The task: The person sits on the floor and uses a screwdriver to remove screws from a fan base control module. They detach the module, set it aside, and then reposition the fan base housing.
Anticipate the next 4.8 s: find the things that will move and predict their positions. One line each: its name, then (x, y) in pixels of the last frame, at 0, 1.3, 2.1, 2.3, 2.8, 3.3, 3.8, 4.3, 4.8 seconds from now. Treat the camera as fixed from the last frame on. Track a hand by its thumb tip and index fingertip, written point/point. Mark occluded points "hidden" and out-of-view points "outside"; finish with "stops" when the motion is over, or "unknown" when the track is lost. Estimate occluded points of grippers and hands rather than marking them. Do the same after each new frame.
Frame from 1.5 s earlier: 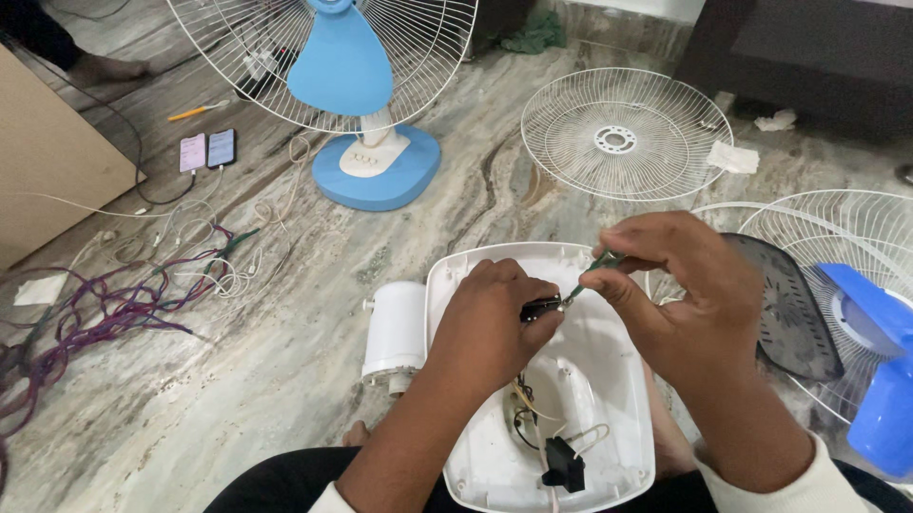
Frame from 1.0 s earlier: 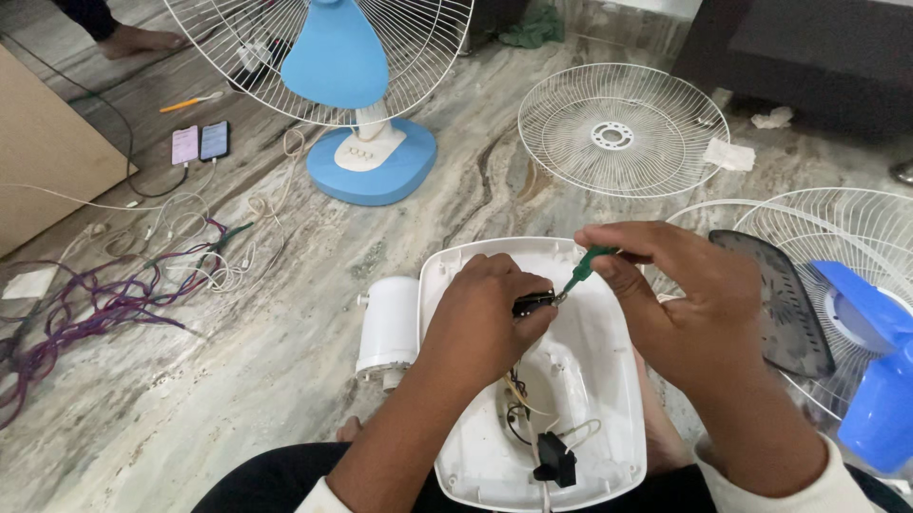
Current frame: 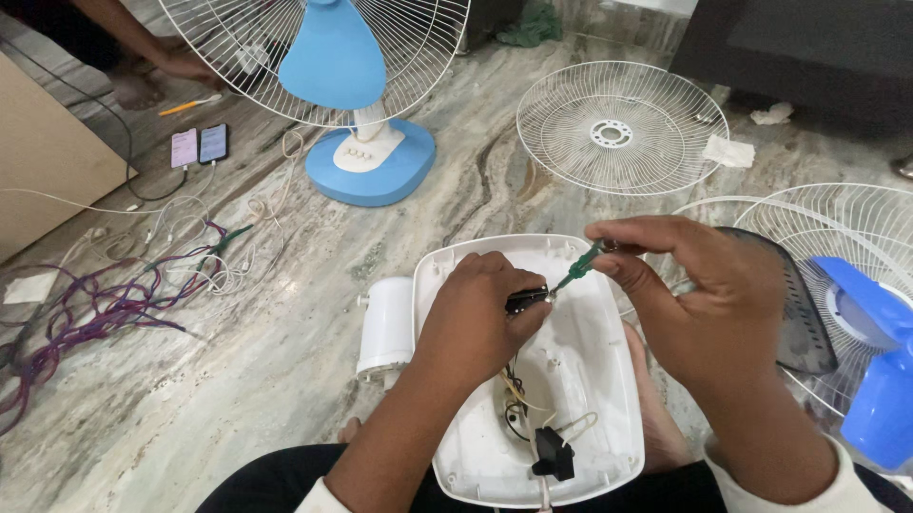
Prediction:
green screwdriver: (581, 265) (575, 268) (584, 266) (583, 264) (584, 271) (586, 272) (583, 270) (616, 248) (598, 247)
left hand: (542, 313)/(538, 291) (543, 315)/(540, 290) (544, 316)/(540, 291) (543, 316)/(540, 292) (544, 316)/(540, 293) (545, 317)/(539, 293) (545, 318)/(541, 293) (546, 320)/(555, 289) (555, 332)/(559, 310)
right hand: (592, 253)/(602, 232) (587, 262)/(592, 240) (578, 267)/(598, 237) (597, 252)/(602, 226) (589, 256)/(615, 239) (593, 261)/(610, 233) (588, 257)/(606, 233) (649, 222)/(664, 208) (653, 220)/(649, 213)

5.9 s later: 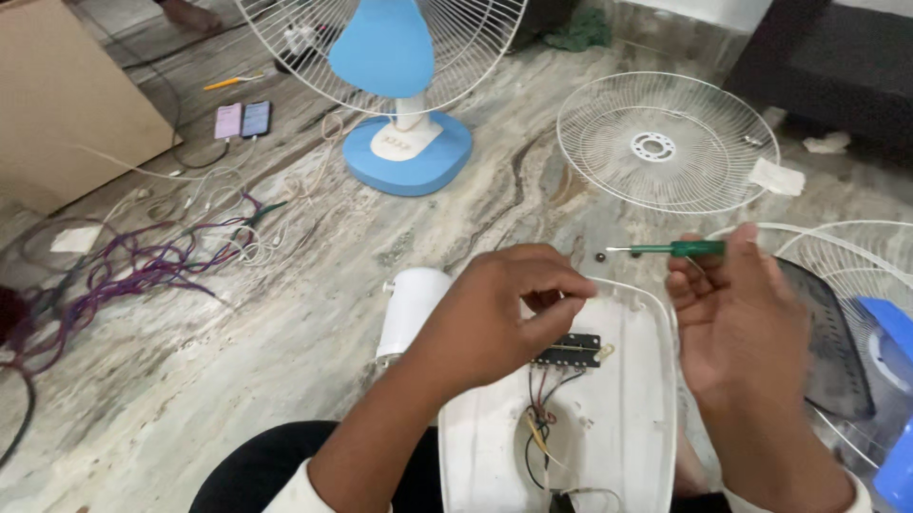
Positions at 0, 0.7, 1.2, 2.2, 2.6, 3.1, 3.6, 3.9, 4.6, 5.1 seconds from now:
green screwdriver: (679, 249) (613, 328) (606, 324) (676, 430) (706, 476) (696, 486) (686, 496) (679, 502) outside (634, 490)
white fan base housing: (559, 406) (559, 406) (559, 406) (559, 406) (605, 463) (612, 463) (612, 462) (611, 452) (576, 410) (548, 386)
black switch module with blue buttons: (568, 351) (568, 351) (568, 351) (568, 351) (568, 351) (649, 505) outside outside outside outside
left hand: (570, 304)/(584, 289) (356, 276)/(356, 274) (354, 288)/(349, 294) (407, 285)/(415, 303) (535, 392)/(541, 374) (557, 403)/(558, 394) (553, 405)/(554, 393) (552, 403)/(546, 395) (490, 356)/(499, 374) (461, 339)/(481, 348)
right hand: (753, 230)/(721, 246) (648, 283)/(654, 272) (628, 278)/(648, 266) (744, 368)/(723, 361) (658, 449)/(678, 412) (608, 444)/(628, 409) (623, 469)/(652, 438) (628, 482)/(655, 455) (619, 486)/(665, 458) (582, 510)/(600, 438)

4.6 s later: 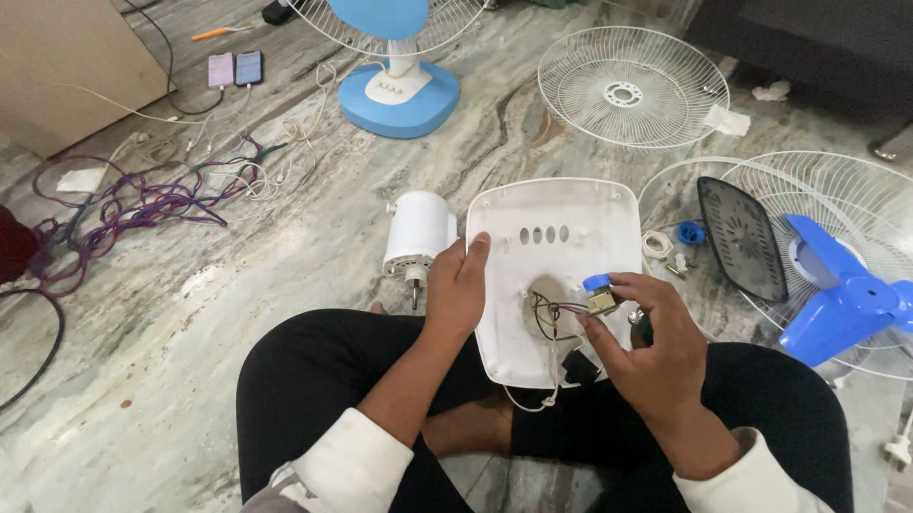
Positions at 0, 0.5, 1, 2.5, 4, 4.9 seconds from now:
green screwdriver: (641, 328) (596, 324) (587, 345) (644, 169) (635, 178) (610, 185)
white fan base housing: (552, 281) (530, 270) (538, 277) (558, 212) (553, 238) (537, 234)
black switch module with blue buttons: (601, 296) (564, 314) (556, 338) (580, 141) (574, 156) (557, 169)
left hand: (482, 237)/(489, 259) (456, 227)/(473, 239) (463, 228)/(480, 240) (492, 133)/(494, 146) (491, 165)/(494, 178) (478, 170)/(485, 185)
right hand: (584, 318)/(618, 288) (555, 342)/(570, 292) (541, 365)/(564, 306) (604, 171)/(610, 134) (603, 178)/(602, 142) (584, 186)/(583, 153)

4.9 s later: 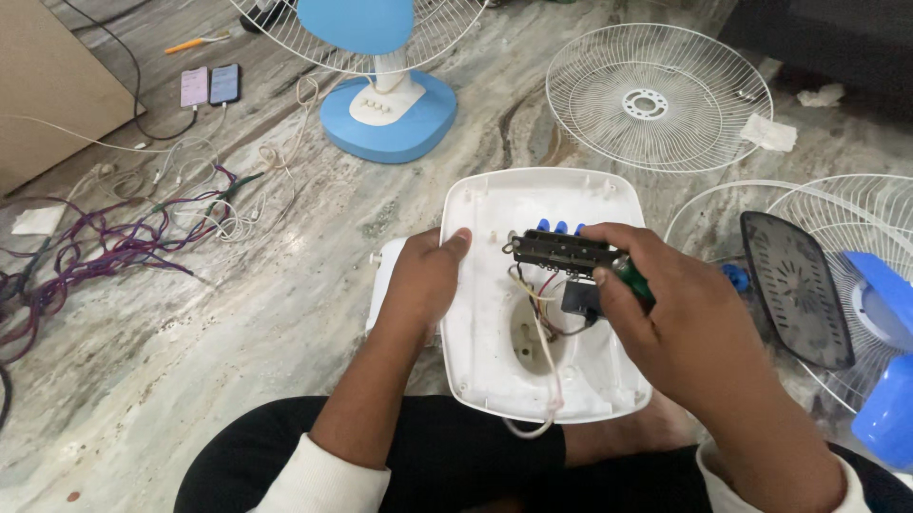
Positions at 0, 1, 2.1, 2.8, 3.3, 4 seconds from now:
green screwdriver: (633, 279) (599, 308) (791, 291) hidden hidden hidden
white fan base housing: (542, 296) (529, 285) (572, 288) (700, 325) (733, 315) (775, 323)
black switch module with blue buttons: (562, 251) (531, 287) (692, 287) hidden hidden hidden
left hand: (466, 233)/(477, 245) (452, 228)/(465, 234) (496, 241)/(495, 230) (664, 399)/(660, 357) (502, 303)/(510, 288) (494, 306)/(509, 294)
right hand: (598, 278)/(595, 231) (568, 320)/(563, 284) (732, 315)/(740, 299) (731, 240)/(743, 232) (744, 285)/(792, 212) (797, 285)/(832, 211)

